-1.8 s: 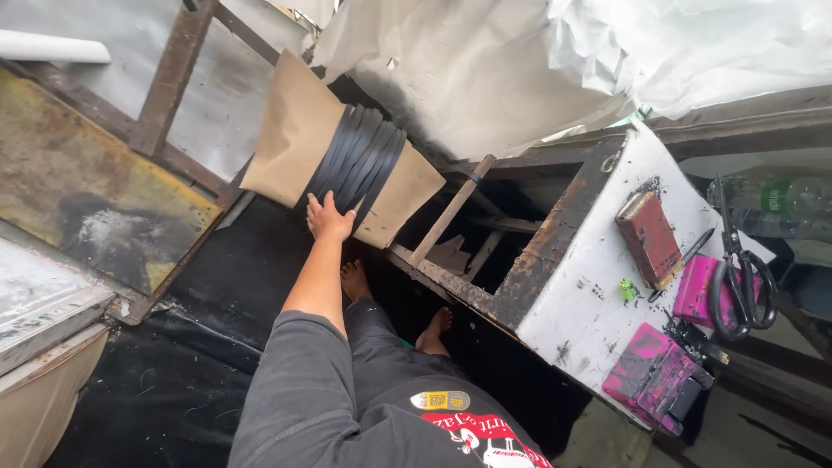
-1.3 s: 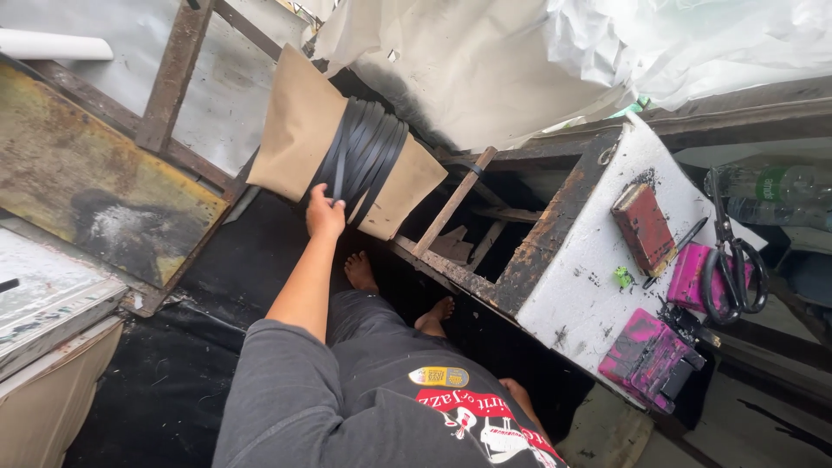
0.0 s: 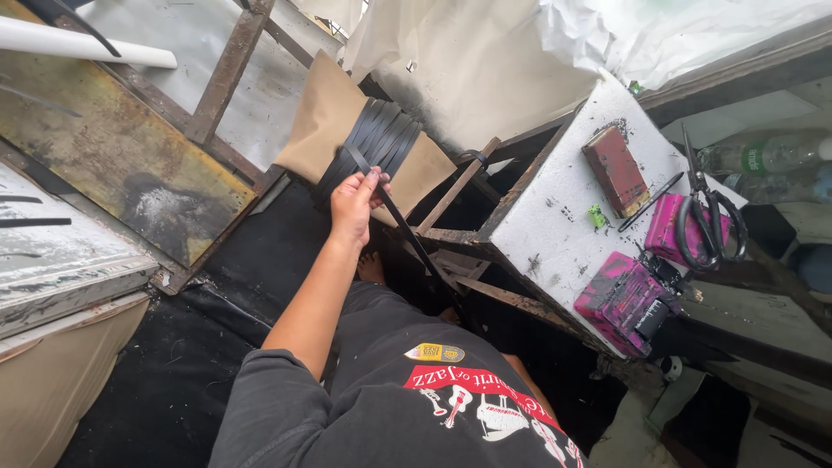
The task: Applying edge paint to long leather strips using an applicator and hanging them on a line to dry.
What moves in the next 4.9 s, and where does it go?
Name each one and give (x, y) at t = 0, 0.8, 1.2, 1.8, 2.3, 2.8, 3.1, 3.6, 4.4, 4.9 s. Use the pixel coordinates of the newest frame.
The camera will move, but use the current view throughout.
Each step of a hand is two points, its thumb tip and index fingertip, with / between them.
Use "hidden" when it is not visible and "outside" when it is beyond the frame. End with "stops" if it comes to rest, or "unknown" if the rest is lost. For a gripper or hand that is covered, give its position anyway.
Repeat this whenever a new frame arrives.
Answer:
long black leather strip: (397, 218) (460, 317) (462, 348) (421, 356) (569, 465) (620, 443) (619, 427) (586, 405) (548, 376) (565, 264)
left hand: (375, 174)/(378, 170) (392, 270)/(385, 248) (373, 301)/(370, 296) (100, 249)/(120, 255) (439, 343)/(450, 316) (583, 439)/(585, 433) (586, 427)/(589, 419) (570, 399)/(577, 390) (506, 330)/(506, 321) (539, 247)/(537, 235)
right hand: (482, 360)/(479, 356) (544, 394)/(549, 369) (570, 381)/(572, 369) (692, 432)/(695, 431) (630, 465)/(645, 461) (688, 427)/(766, 440) (702, 446)/(705, 416) (671, 415)/(672, 398) outside (668, 413)/(655, 402)

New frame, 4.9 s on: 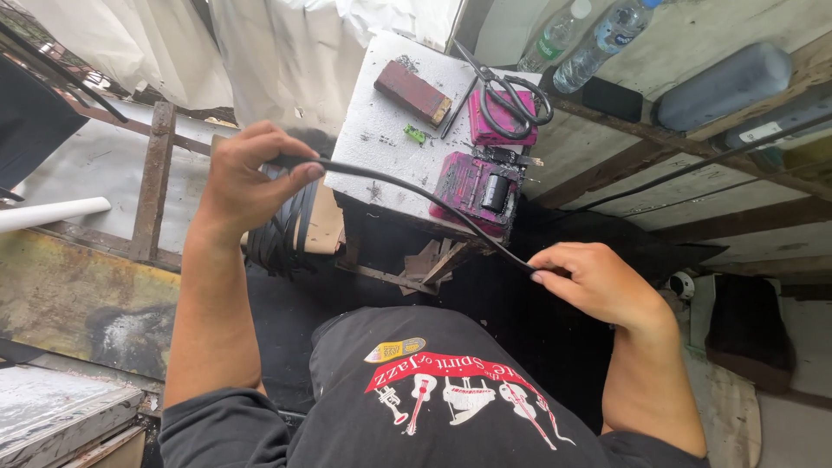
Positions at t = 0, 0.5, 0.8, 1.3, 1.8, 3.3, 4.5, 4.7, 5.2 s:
long black leather strip: (364, 173) (420, 129) (421, 145) (417, 147) (392, 139) (345, 141) (346, 153) stops
left hand: (323, 163)/(318, 155) (388, 130)/(382, 125) (411, 143)/(408, 141) (398, 140)/(397, 141) (361, 136)/(359, 131) (282, 138)/(278, 128) (470, 191)/(477, 190) stops
right hand: (541, 270)/(530, 267) (524, 201)/(529, 195) (512, 193)/(517, 186) (506, 193)/(512, 190) (508, 195)/(512, 185) (496, 192)/(488, 192) (505, 194)/(497, 198) (508, 196)/(500, 198) (536, 203)/(530, 206)

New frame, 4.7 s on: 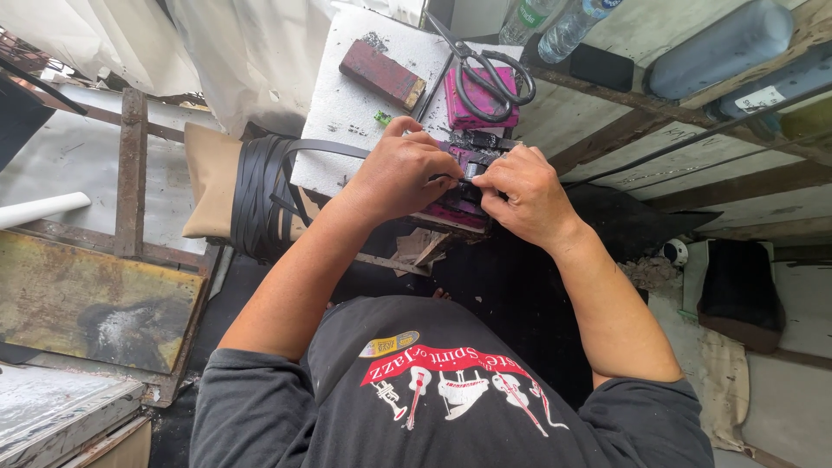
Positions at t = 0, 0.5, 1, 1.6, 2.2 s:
long black leather strip: (312, 144) (315, 147) (321, 147) (341, 148) (453, 183)
right hand: (486, 184)/(478, 186) (517, 189)/(510, 193) (558, 200)/(551, 203) (624, 219)/(617, 222) (686, 245)/(679, 242)

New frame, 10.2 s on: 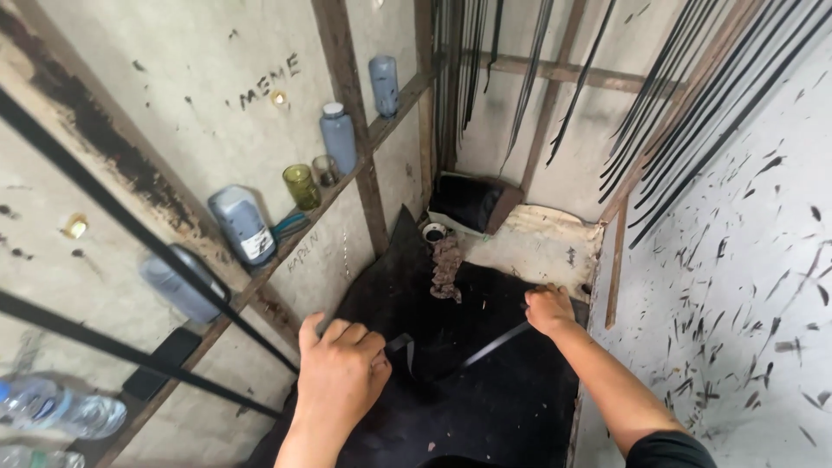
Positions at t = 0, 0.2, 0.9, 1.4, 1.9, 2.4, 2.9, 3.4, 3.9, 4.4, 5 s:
long black leather strip: (455, 368) (443, 327) (508, 272) (539, 219) (571, 152) (643, 76) (711, 21) outside outside outside outside
left hand: (369, 355)/(373, 363) (420, 307)/(417, 311) (527, 206)/(521, 205) (534, 156)/(541, 155) (541, 85)/(547, 84) (631, 24)/(633, 14) outside outside outside outside outside
right hand: (528, 308)/(530, 309) (514, 276)/(511, 276) (527, 221)/(532, 221) (544, 178)/(546, 169) (631, 82)/(632, 75) outside outside outside outside outside outside

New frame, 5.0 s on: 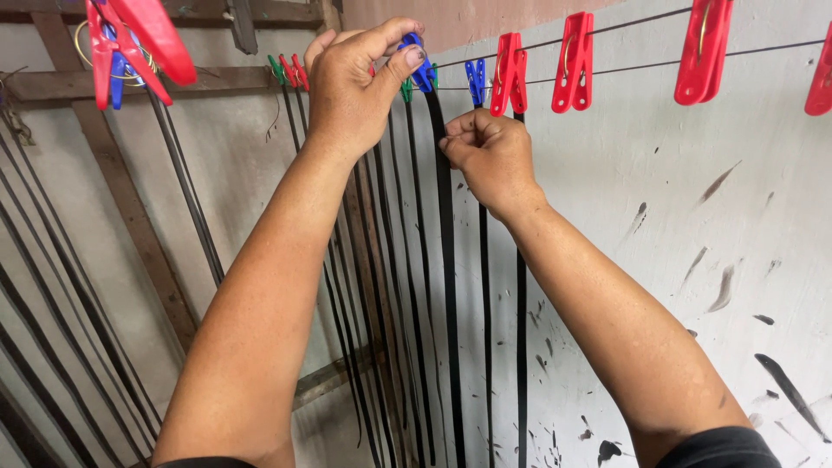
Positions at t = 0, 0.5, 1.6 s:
blue plastic clothespin: (419, 62) (416, 60) (386, 62)
left hand: (417, 53)/(420, 34) (416, 57)/(418, 25) (304, 184)/(306, 134)
right hand: (445, 141)/(447, 137) (441, 140)/(443, 138) (419, 140)/(409, 118)

